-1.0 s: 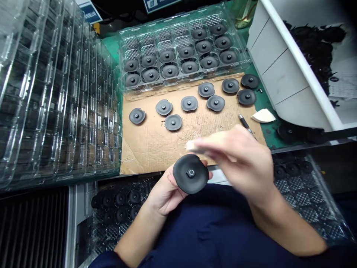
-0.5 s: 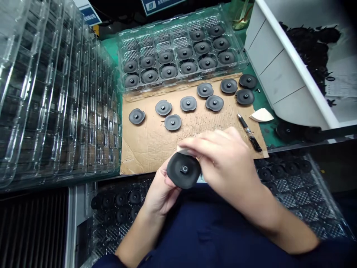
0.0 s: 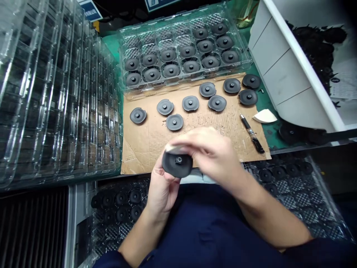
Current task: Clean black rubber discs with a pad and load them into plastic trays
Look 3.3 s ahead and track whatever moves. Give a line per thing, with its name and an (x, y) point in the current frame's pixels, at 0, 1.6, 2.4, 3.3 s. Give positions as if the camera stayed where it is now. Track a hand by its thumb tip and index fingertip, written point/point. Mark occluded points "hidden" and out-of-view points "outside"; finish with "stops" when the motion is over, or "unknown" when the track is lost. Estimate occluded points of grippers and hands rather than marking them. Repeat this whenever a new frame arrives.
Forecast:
white wedge-shaped cleaning pad: (172, 147) hidden (195, 148) (171, 178)
right hand: (186, 148)/(171, 152) (193, 154)/(175, 161) (193, 151)/(182, 150) (177, 176)/(163, 176)

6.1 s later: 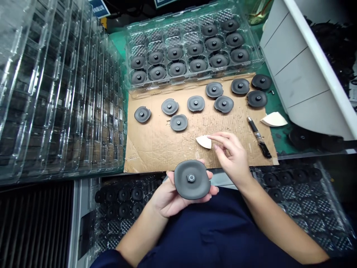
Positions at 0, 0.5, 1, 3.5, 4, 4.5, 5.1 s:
black rubber disc: (192, 179) (198, 184) (207, 214) hidden hidden hidden hidden
black rubber disc: hidden hidden hidden hidden hidden outside (185, 178)
left hand: (173, 169)/(202, 164) (207, 198)/(176, 162) (218, 235)/(183, 164) unknown
right hand: (214, 145)/(205, 139) (218, 168)/(209, 166) (215, 224)/(211, 211) outside unknown

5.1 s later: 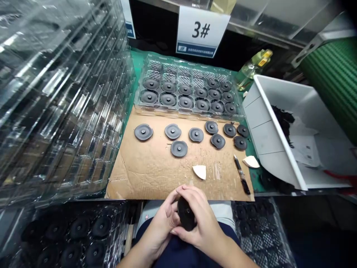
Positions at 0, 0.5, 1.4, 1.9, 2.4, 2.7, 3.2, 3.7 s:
black rubber disc: (186, 213) (171, 181) (201, 194) (218, 209) (229, 248) (221, 242) (212, 228) (204, 214)
white wedge-shaped cleaning pad: (200, 172) (199, 168) (211, 204) (238, 201) (226, 200) (211, 205) (220, 209) (211, 190)
left hand: (178, 214)/(185, 189) (164, 180)/(170, 169) (214, 197)/(200, 175) (224, 210)/(209, 184) (229, 231)/(233, 229) (229, 245)/(230, 225) unknown
right hand: (170, 230)/(176, 190) (201, 169)/(196, 163) (223, 204)/(207, 195) (253, 218)/(234, 212) (239, 211)/(219, 206) (221, 206)/(210, 197) (232, 216)/(208, 209) (223, 196)/(210, 190)

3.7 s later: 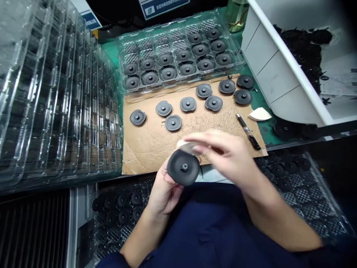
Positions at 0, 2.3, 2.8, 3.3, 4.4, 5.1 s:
black rubber disc: (184, 167) hidden (177, 163) (183, 171) hidden (192, 165)
white wedge-shaped cleaning pad: (185, 146) (178, 146) (205, 149) (171, 145) (185, 172) (190, 145)
right hand: (195, 148)/(182, 145) (199, 155)/(178, 150) (205, 149)/(195, 144) (195, 158)/(174, 153) (192, 174)/(175, 167) (205, 144)/(187, 148)

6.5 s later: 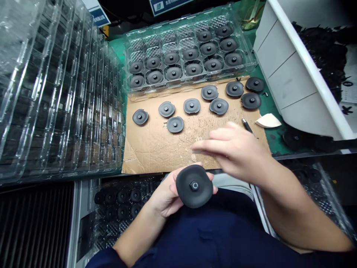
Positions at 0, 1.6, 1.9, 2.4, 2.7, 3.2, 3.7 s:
black rubber disc: (194, 186) (189, 179) (181, 172) (185, 178) (185, 183) (173, 175) (168, 171)
white wedge-shaped cleaning pad: (197, 152) (173, 164) (195, 155) (184, 162) (181, 164) (196, 159) (172, 195)
left hand: (192, 185)/(202, 168) (189, 181)/(193, 162) (171, 174)/(184, 154) (180, 178)/(193, 167) (185, 183)/(189, 171) (158, 182)/(176, 157) (173, 177)/(172, 154)
right hand: (204, 153)/(190, 158) (200, 159)/(178, 161) (203, 153)/(195, 152) (187, 165)/(170, 170) (183, 170)/(167, 175) (199, 154)/(192, 153) (166, 184)/(155, 183)

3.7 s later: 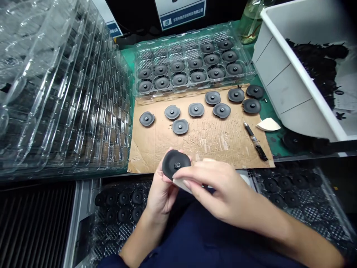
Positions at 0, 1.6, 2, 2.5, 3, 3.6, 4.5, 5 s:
black rubber disc: (176, 165) (189, 167) (183, 166) (185, 168) (195, 168) (197, 170) (189, 158) (186, 153)
white wedge-shaped cleaning pad: (182, 184) (177, 152) (200, 162) (190, 185) (211, 169) (202, 148) (178, 156) (205, 144)
left hand: (182, 169)/(179, 150) (190, 169)/(191, 157) (170, 170)/(183, 152) (191, 169)/(187, 149) (198, 174)/(193, 147) (188, 163)/(205, 158) unknown
right hand: (177, 174)/(166, 173) (198, 154)/(178, 153) (206, 163)/(198, 160) (191, 181)/(177, 178) (220, 170)/(206, 166) (207, 147)/(197, 147) (194, 148)/(173, 159) (206, 144)/(199, 141)

